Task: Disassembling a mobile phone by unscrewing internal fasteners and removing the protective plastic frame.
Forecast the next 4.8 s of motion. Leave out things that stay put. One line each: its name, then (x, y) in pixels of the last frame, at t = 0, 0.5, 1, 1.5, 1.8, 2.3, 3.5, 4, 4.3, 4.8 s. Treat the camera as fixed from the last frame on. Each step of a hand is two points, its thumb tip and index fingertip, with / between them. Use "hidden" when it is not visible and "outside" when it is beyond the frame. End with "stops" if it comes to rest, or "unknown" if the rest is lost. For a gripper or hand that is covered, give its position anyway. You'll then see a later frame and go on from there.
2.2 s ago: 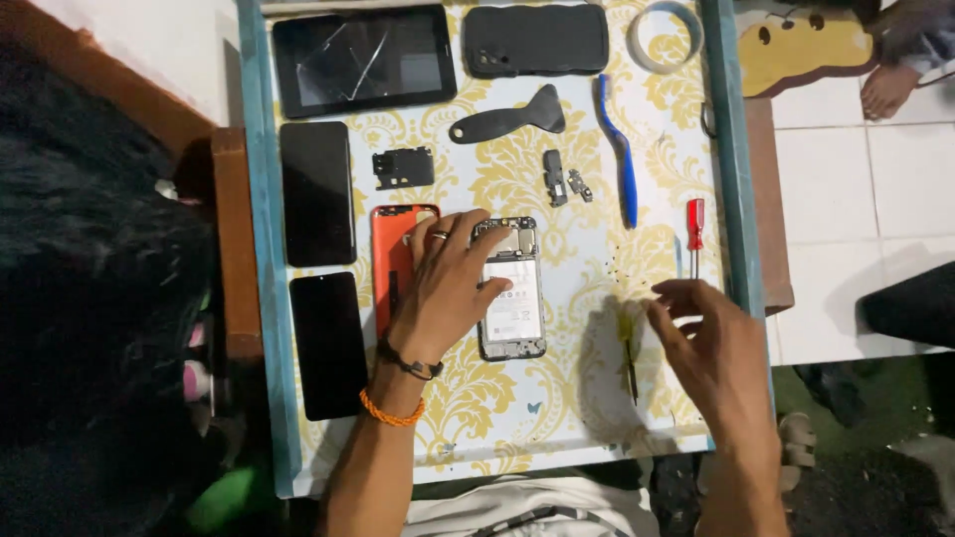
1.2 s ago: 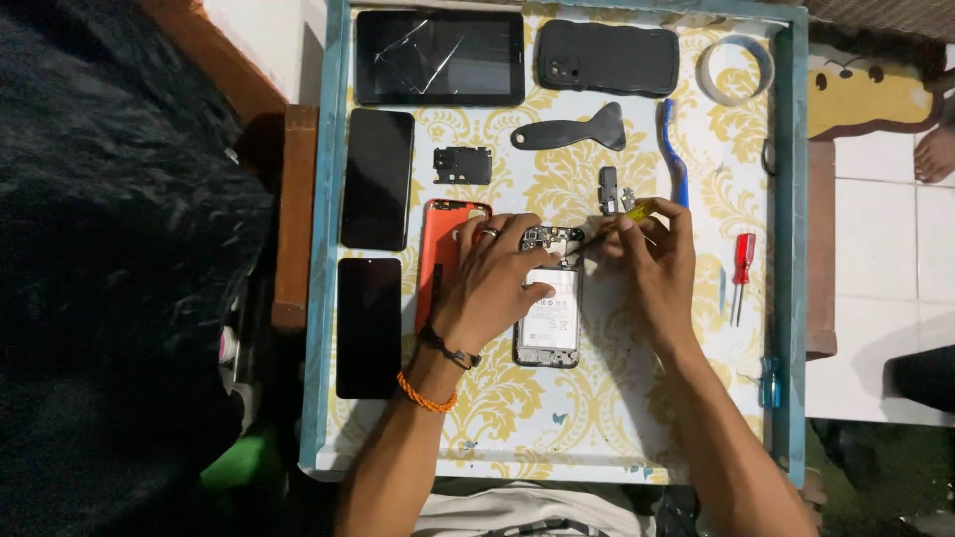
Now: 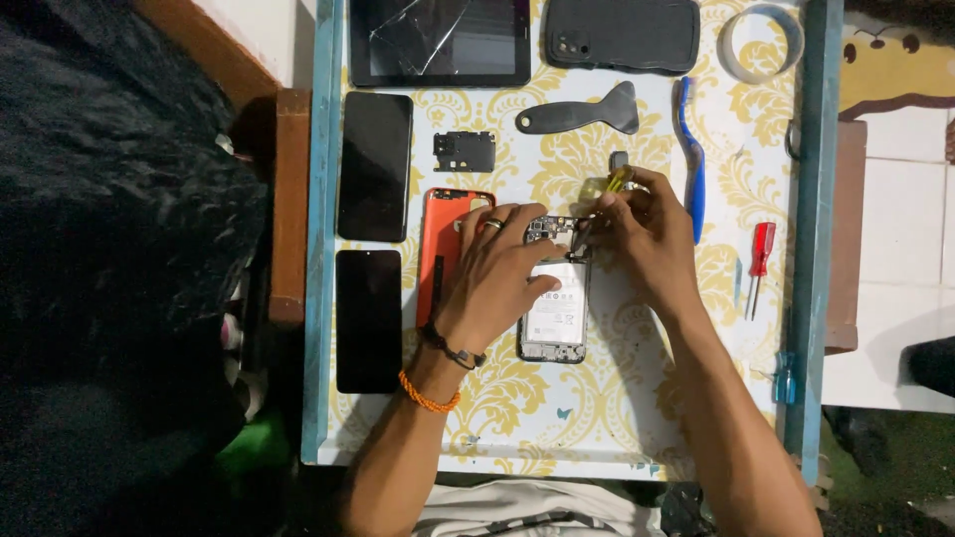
yellow-handled screwdriver: (603, 203) (612, 206) (639, 208) (652, 211) (656, 210) (758, 202) (789, 198) (706, 219) (646, 232) (690, 221)
left hand: (556, 282)/(564, 254) (553, 265)/(558, 261) (563, 266)/(561, 260) (552, 271)/(553, 265) (558, 270)/(553, 271) (546, 257)/(548, 258) (584, 277)/(589, 268) (585, 305)/(595, 271) (576, 345)/(586, 275) (605, 306)/(610, 270)
right hand: (601, 195)/(614, 172) (614, 198)/(626, 175) (640, 194)/(653, 171) (658, 197)/(672, 173) (664, 196)/(678, 173) (777, 187)/(795, 163) (809, 188)/(832, 161) (717, 206)/(739, 180) (647, 228)/(667, 200) (698, 209)/(714, 185)

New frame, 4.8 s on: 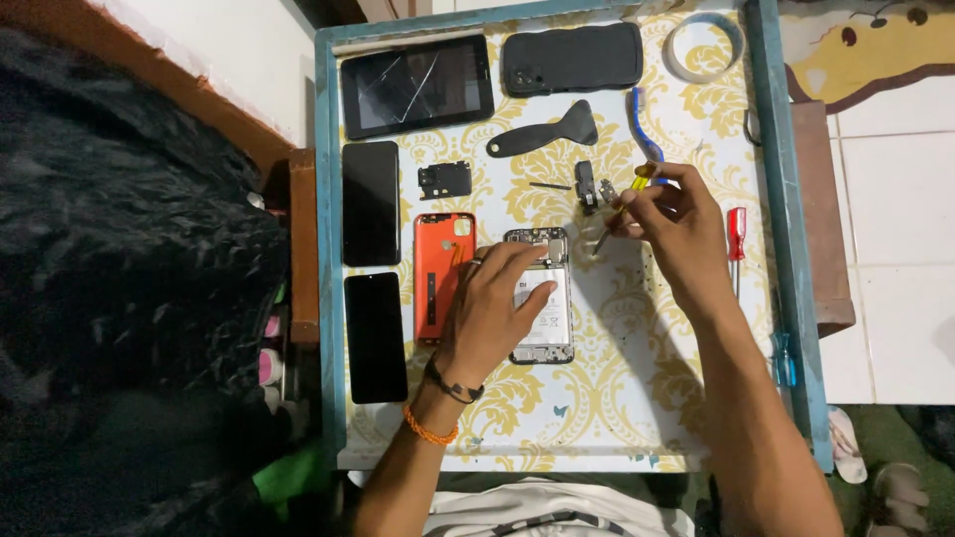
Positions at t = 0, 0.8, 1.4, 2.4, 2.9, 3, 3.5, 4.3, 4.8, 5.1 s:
yellow-handled screwdriver: (625, 204) (656, 195) (635, 191) (618, 185) stops
red-handled screwdriver: (737, 245) (737, 245) (737, 245) (738, 236) (619, 251) (601, 250) (592, 249) (570, 247) (585, 230) (601, 249)
left hand: (553, 285)/(550, 252) (579, 254)/(574, 232) (519, 245)/(532, 234) (532, 361)/(536, 239) (529, 352)/(533, 237) unknown
right hand: (626, 193)/(642, 171) (659, 178)/(678, 159) (630, 189)/(642, 152) (722, 230)/(735, 192) (621, 227)/(630, 222) (590, 227)/(599, 222) (575, 244)/(577, 228) (568, 245)/(564, 242) (564, 218)/(572, 230) (576, 240)/(577, 237)

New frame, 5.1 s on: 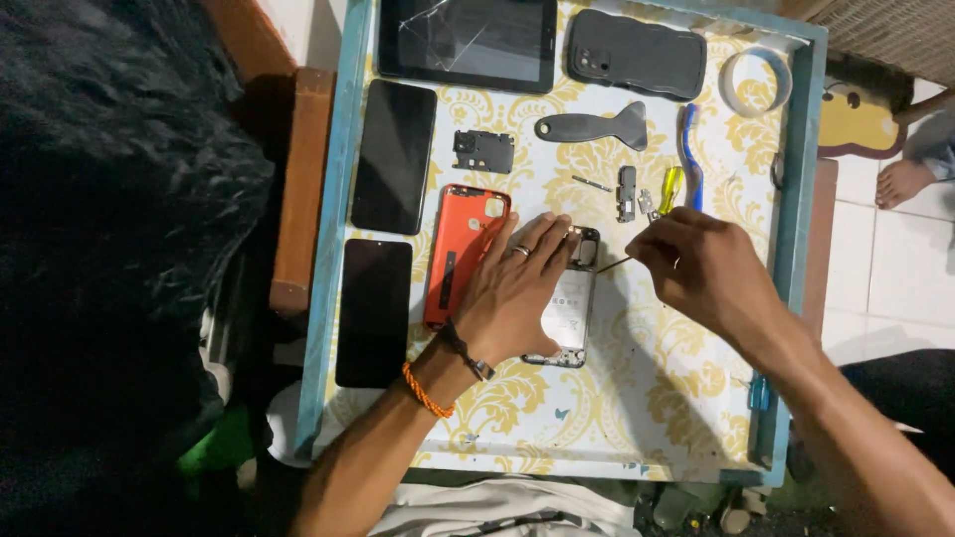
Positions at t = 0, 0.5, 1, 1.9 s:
red-handled screwdriver: (628, 258) (624, 266) (619, 270) (601, 266)
right hand: (640, 253)/(638, 249) (638, 261)/(637, 262) (638, 268)/(630, 271) (619, 263)/(623, 263)

